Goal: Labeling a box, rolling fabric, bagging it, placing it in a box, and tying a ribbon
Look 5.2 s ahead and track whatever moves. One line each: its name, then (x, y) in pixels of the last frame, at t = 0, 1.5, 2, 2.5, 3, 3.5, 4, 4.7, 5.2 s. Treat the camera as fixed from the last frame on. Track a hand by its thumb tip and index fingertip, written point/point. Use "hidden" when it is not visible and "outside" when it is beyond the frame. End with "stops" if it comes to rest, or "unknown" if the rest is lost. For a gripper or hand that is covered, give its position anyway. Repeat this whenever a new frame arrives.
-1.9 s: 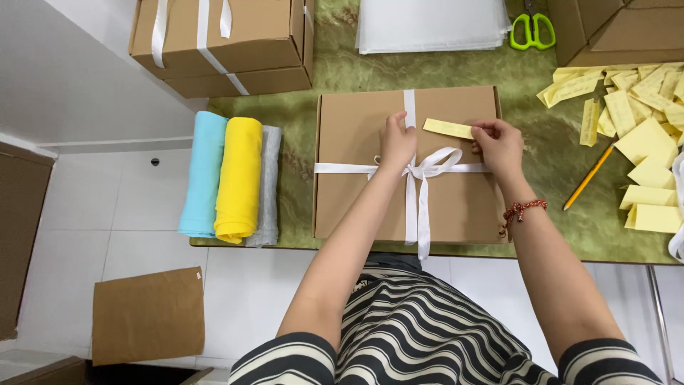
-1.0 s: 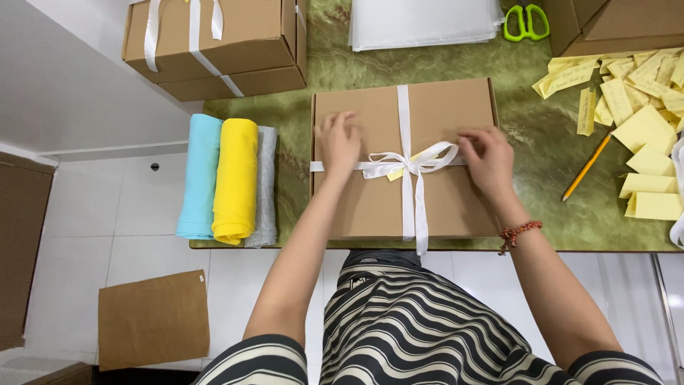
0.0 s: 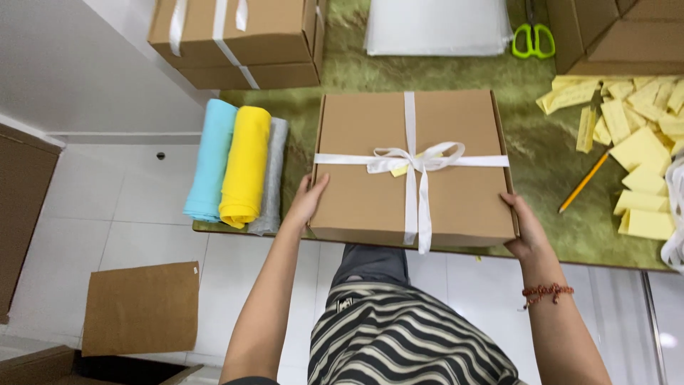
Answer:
cardboard box tied with white ribbon: (413, 167) outside outside outside stops
left hand: (331, 174)/(321, 175) (92, 16)/(107, 29) (159, 43)/(138, 39) (251, 93)/(253, 74) (333, 174)/(320, 154) (338, 182)/(323, 157) (336, 191)/(323, 160) (343, 176)/(325, 152) (355, 167)/(341, 126)
right hand: (503, 195)/(492, 194) outside outside (355, 143)/(362, 122) (407, 177)/(429, 148) (424, 184)/(457, 151) (433, 185)/(462, 159) (434, 163)/(441, 137) (435, 142)/(444, 114)

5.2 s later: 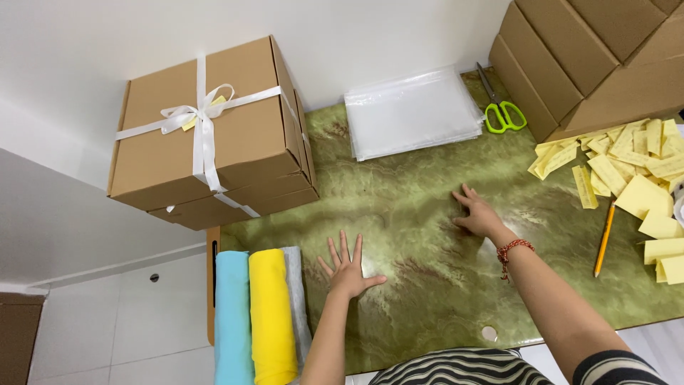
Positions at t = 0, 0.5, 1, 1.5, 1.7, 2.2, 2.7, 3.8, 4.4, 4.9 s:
clear plastic zip bag: hidden hidden (415, 116) (417, 118) (421, 140) (435, 202) (437, 210) (414, 189) (424, 187) (420, 193)
left hand: (388, 277)/(359, 234) (376, 245)/(360, 219) (362, 176)/(353, 171) (357, 154)/(359, 157) (363, 176)/(360, 179) (384, 242)/(382, 249) (395, 211)/(401, 210) (369, 208)/(371, 205) (396, 268)/(391, 267) (392, 273)/(393, 285)
right hand: (452, 221)/(451, 192) (454, 176)/(469, 159) (480, 137)/(485, 134) (484, 138)/(485, 140) (491, 157)/(495, 157) (515, 224)/(516, 217) (531, 220)/(520, 221) (513, 227)/(519, 220) (423, 266)/(419, 268) (395, 278)/(395, 289)

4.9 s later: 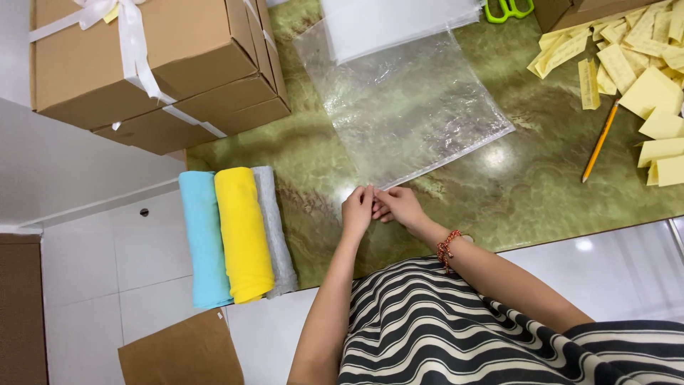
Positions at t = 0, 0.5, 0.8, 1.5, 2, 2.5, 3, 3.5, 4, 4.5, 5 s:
clear plastic zip bag: (402, 98) (387, 99) (380, 99) (388, 100) (389, 101) (392, 91) (402, 90) (389, 67) (383, 76) (387, 94) (384, 71)
left hand: (370, 187)/(372, 199) (343, 188)/(346, 198) (332, 189)/(336, 200) (392, 190)/(383, 171) (371, 187)/(374, 189) (373, 179)/(382, 164) (378, 157)/(393, 134) (400, 155)/(407, 142) (371, 179)/(386, 149) (375, 177)/(395, 150) (377, 162)/(394, 141)
right hand: (373, 191)/(373, 202) (423, 168)/(420, 174) (484, 153)/(482, 159) (491, 147)/(488, 156) (491, 148)/(488, 157) (462, 155)/(461, 160) (391, 120)/(387, 83) (360, 72)/(369, 19) (409, 158)/(419, 109) (394, 173)/(397, 122) (365, 96)/(372, 26)

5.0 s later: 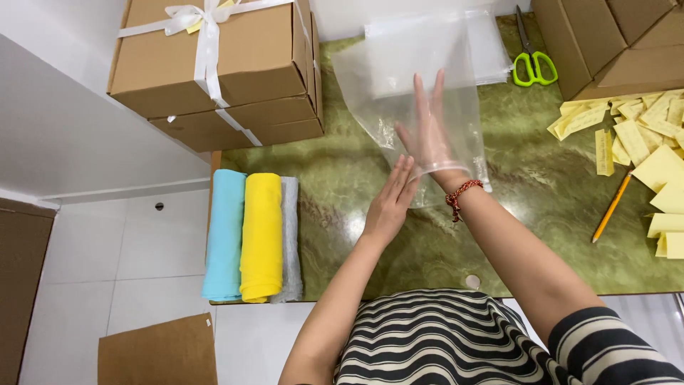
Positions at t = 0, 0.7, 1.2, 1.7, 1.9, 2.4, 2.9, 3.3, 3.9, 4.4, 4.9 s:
clear plastic zip bag: (417, 110) (422, 117) (422, 117) (422, 117) (422, 117) (422, 117) (423, 119) (419, 121) (423, 122) (424, 123) (427, 138)
yellow fabric roll: (262, 236) (262, 236) (262, 232) (272, 223) (341, 204) (451, 202) (495, 209) (527, 210) (492, 222) (470, 220) (453, 186)
left hand: (400, 189)/(420, 171) (393, 210)/(405, 195) (275, 217)/(240, 211) (284, 212)/(251, 207) (360, 196)/(340, 182) (471, 210)/(441, 172) (396, 208)/(400, 190) (381, 208)/(400, 190) (395, 199)/(401, 198) (391, 203)/(411, 181) (403, 221)/(417, 205)
right hand: (398, 129)/(416, 71) (418, 217)/(416, 198) (420, 204)/(418, 195) (410, 198)/(410, 195) (402, 175)/(375, 188) (454, 178)/(444, 180) (469, 206)/(488, 180) (505, 205)/(514, 179) (462, 230)/(467, 194) (447, 198)/(457, 197) (471, 160)/(461, 169)

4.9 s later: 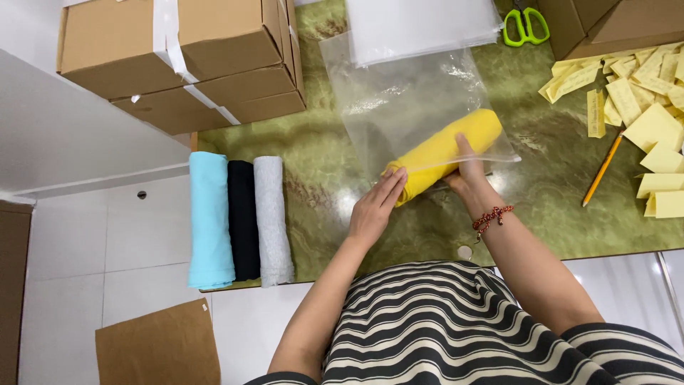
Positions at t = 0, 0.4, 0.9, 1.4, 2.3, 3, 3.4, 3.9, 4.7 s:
clear plastic zip bag: (415, 105) (404, 118) (403, 126) (435, 126) (432, 130) (439, 140) (421, 124) (411, 119) (413, 125)
yellow fabric roll: (442, 155) (425, 148) (422, 156) (443, 159) (446, 166) (450, 181) (436, 151) (428, 140) (440, 162)
left hand: (392, 195)/(406, 177) (378, 212)/(394, 195) (383, 222)/(348, 195) (381, 208)/(371, 179) (383, 220)/(367, 189) (378, 223)/(379, 201) (384, 222)/(384, 216) (393, 215)/(387, 219) (388, 214)/(377, 213)
right hand: (461, 127)/(451, 138) (430, 127)/(435, 151) (449, 157)/(471, 170) (468, 185)/(501, 166) (432, 194)/(437, 153) (439, 219)/(440, 183) (421, 172)/(427, 151) (416, 152)/(432, 121) (441, 187)/(438, 160)

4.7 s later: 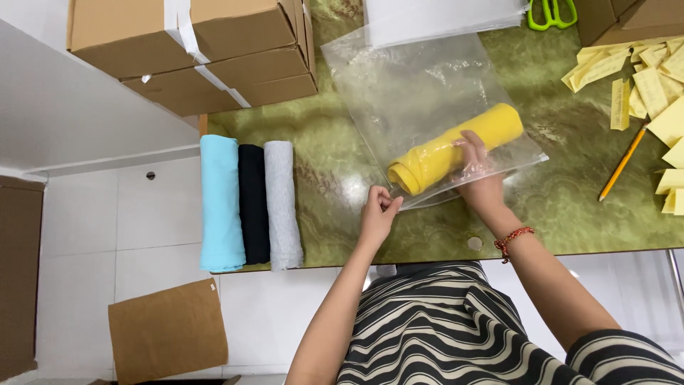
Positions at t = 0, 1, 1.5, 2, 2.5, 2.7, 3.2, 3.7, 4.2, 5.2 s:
clear plastic zip bag: (430, 109) (404, 100) (486, 133) (484, 135) (478, 128) (475, 125) (462, 123) (458, 124) (457, 119) (450, 133)
yellow fabric roll: (455, 149) (401, 106) (490, 150) (493, 154) (476, 114) (466, 89) (446, 58) (442, 57) (435, 44) (438, 54)
left hand: (399, 200)/(388, 199) (377, 209)/(366, 210) (411, 225)/(396, 211) (438, 204)/(427, 198) (440, 204)/(428, 204) (430, 202)/(423, 204) (405, 168)/(394, 180) (409, 168)/(404, 178) (411, 168)/(405, 180) (399, 179)/(397, 179)
right hand: (456, 174)/(454, 147) (430, 121)/(442, 88) (519, 174)/(552, 151) (476, 172)/(505, 145) (454, 159)/(453, 136) (451, 133)/(450, 115) (441, 107)/(438, 83) (438, 107)/(439, 79) (426, 92)/(428, 66) (485, 190)/(518, 169)

